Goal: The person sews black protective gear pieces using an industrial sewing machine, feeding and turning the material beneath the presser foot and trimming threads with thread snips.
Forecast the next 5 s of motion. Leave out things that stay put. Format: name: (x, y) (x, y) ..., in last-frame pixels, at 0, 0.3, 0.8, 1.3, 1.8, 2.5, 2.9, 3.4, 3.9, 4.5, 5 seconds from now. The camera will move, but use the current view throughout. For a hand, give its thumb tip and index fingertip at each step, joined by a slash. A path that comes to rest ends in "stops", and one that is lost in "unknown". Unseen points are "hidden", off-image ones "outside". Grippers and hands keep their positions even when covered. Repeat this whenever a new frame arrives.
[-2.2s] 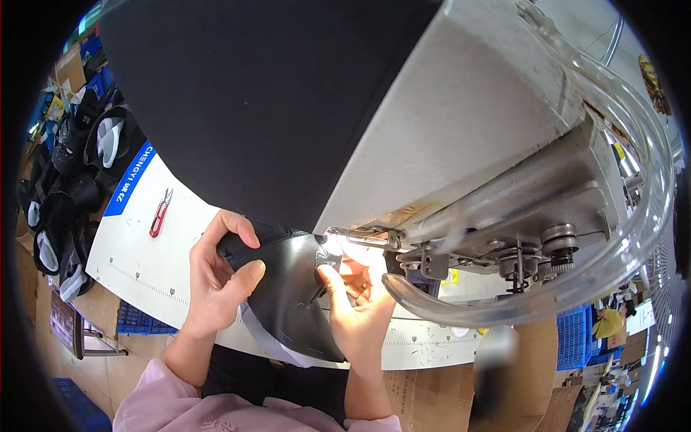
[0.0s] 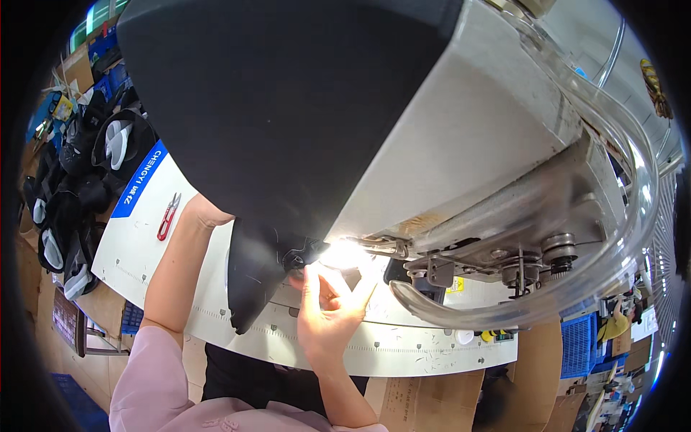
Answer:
black padded gear piece with white lining: (259, 265) (270, 281) (278, 282) (287, 307) (290, 303) (293, 292) (304, 315) (314, 309) (308, 307) (301, 299) (308, 300)
left hand: (265, 192)/(269, 180) (263, 224)/(269, 207) (258, 239)/(256, 211) (319, 262)/(297, 245) (307, 252)/(302, 233) (307, 249)/(290, 250) (327, 293)/(298, 278) (316, 276)/(303, 255) (309, 255)/(307, 229) (311, 240)/(321, 229) (307, 242)/(313, 234)
right hand: (307, 273)/(351, 257) (315, 282)/(355, 265) (307, 293)/(343, 269) (323, 297)/(351, 278) (329, 292)/(359, 270) (325, 298)/(317, 282) (327, 320)/(314, 326) (323, 317)/(311, 325) (322, 302)/(306, 313) (334, 301)/(319, 296) (336, 288)/(317, 300)

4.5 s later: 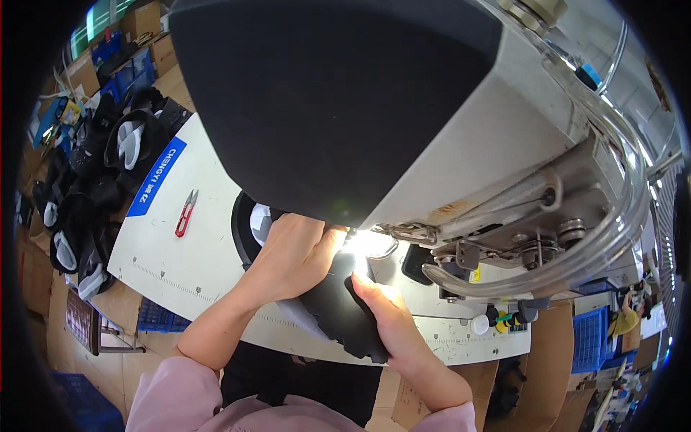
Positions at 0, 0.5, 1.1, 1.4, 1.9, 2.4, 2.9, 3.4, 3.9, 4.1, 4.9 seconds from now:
black padded gear piece with white lining: (324, 289) (332, 291) (325, 286) (328, 286) (328, 276) (188, 277) (247, 287) (264, 323) (295, 286) (311, 282) (314, 269)
left hand: (335, 232)/(343, 221) (331, 233)/(337, 225) (328, 225)/(339, 223) (324, 223)/(332, 226) (323, 227)/(337, 230) (136, 210)/(138, 197) (182, 314)/(214, 233) (135, 199)/(182, 189) (289, 238)/(296, 223) (306, 223)/(309, 211) (294, 287)/(311, 269)
right hand: (356, 291)/(340, 287) (359, 278)/(339, 291) (363, 277)/(344, 284) (362, 270)/(344, 279) (363, 265)/(342, 272) (247, 310)/(260, 262) (263, 332)/(274, 310) (278, 337)/(287, 326) (346, 286)/(350, 279) (365, 272)/(368, 259) (333, 281)/(330, 267)

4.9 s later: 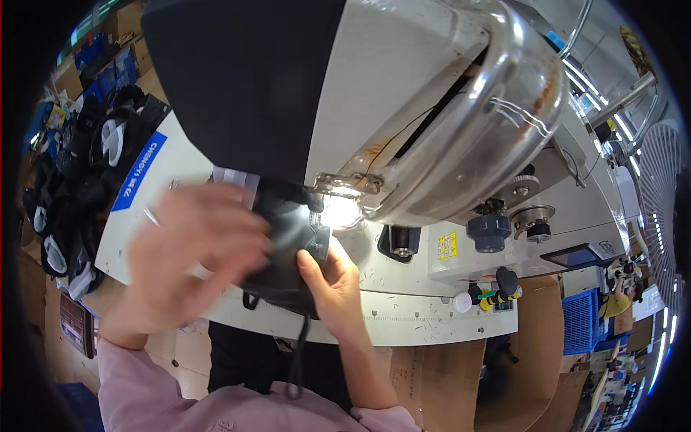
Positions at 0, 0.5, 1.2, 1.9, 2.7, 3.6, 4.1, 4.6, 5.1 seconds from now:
black padded gear piece with white lining: (283, 243) (267, 256) (271, 255) (270, 256) (268, 234) (284, 268) (285, 264) (282, 251) (290, 254)
left hand: (253, 249)/(265, 228) (311, 228)/(290, 208) (304, 209)/(288, 225) (307, 200)/(306, 208) (288, 179)/(291, 178) (301, 219)/(285, 230) (298, 212)/(298, 210) (305, 202)/(308, 202) (308, 205)/(310, 198)
right hand: (301, 253)/(299, 241) (293, 249)/(296, 252) (310, 244)/(304, 245) (315, 248)/(313, 248) (301, 258)/(306, 266) (302, 281)/(322, 266) (308, 274)/(335, 241) (314, 261)/(335, 231) (326, 258)/(340, 234)

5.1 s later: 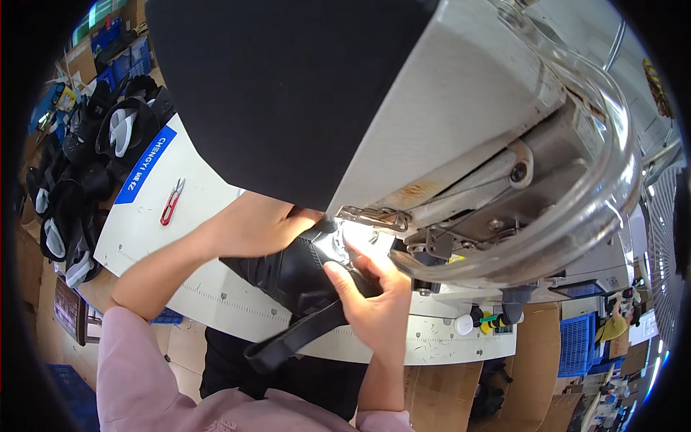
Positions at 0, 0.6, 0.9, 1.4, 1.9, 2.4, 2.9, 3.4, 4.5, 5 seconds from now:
black padded gear piece with white lining: (297, 270) (320, 266) (316, 271) (296, 238) (305, 244) (298, 254) (300, 255) (298, 241) (303, 252) (298, 234)
left hand: (320, 223)/(323, 215) (315, 274)/(305, 243) (308, 263)/(306, 230) (316, 360)/(323, 277) (298, 273)/(317, 264) (288, 254)/(308, 244) (284, 261)/(313, 251) (300, 294)/(329, 261) (289, 241)/(313, 235) (289, 229)/(316, 214)
right hand: (334, 276)/(350, 252) (357, 262)/(366, 240) (351, 258)/(360, 261) (348, 263)/(352, 243) (359, 224)/(354, 219) (361, 229)/(362, 218) (354, 230)/(359, 215) (363, 239)/(360, 230) (363, 232)/(362, 220) (353, 235)/(361, 224)

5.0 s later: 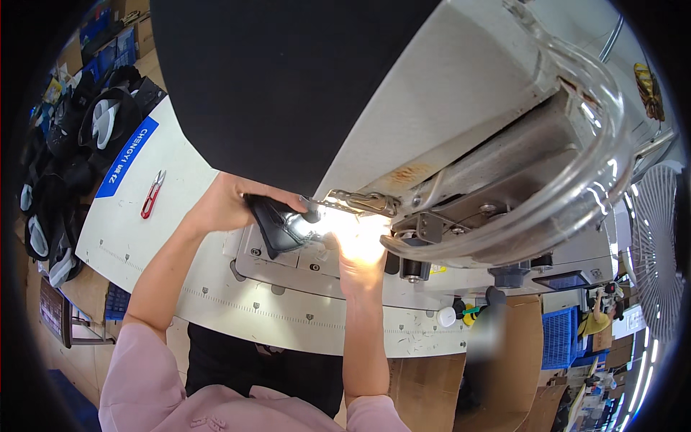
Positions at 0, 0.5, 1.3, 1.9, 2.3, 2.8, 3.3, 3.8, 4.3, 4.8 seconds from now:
black padded gear piece with white lining: (281, 225) (279, 223) (285, 231) (287, 229) (283, 224) (283, 220) (285, 248) (282, 239) (285, 236) (286, 233)
left hand: (271, 220)/(299, 204) (270, 220)/(297, 204) (276, 229)/(300, 210) (271, 224)/(291, 201) (274, 222)/(290, 200) (269, 219)/(289, 199) (281, 235)/(295, 225) (285, 228)/(299, 217) (281, 231)/(299, 219) (278, 225)/(298, 212)
right hand: (336, 227)/(344, 215) (334, 225)/(341, 212) (342, 230)/(348, 214) (347, 226)/(350, 216) (347, 222)/(349, 216) (350, 222)/(348, 218) (334, 243)/(339, 239) (381, 254)/(361, 233) (324, 230)/(335, 211) (340, 225)/(343, 210)

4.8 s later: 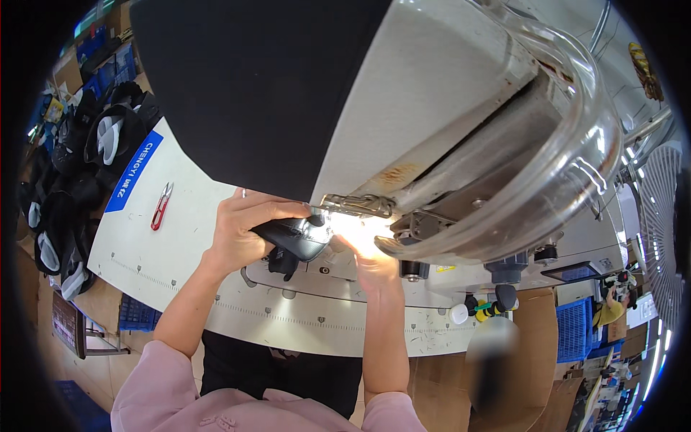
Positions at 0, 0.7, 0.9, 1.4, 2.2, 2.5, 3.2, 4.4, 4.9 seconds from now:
black padded gear piece with white lining: (294, 238) (294, 228) (296, 228) (237, 205) (266, 309) (270, 300) (265, 290) (273, 286) (268, 302)
left hand: (284, 230)/(303, 217) (277, 221)/(296, 200) (278, 223)/(299, 201) (214, 176)/(209, 148) (276, 216)/(269, 222) (301, 202)/(298, 201) (300, 202)/(299, 184) (293, 187)/(296, 175) (171, 194)/(166, 183)
right hand: (346, 228)/(350, 213) (350, 230)/(358, 219) (351, 223)/(355, 214) (321, 259)/(328, 254) (313, 277)/(315, 276) (321, 265)/(322, 262) (318, 262)/(316, 265) (326, 254)/(326, 247) (288, 285)/(302, 277)

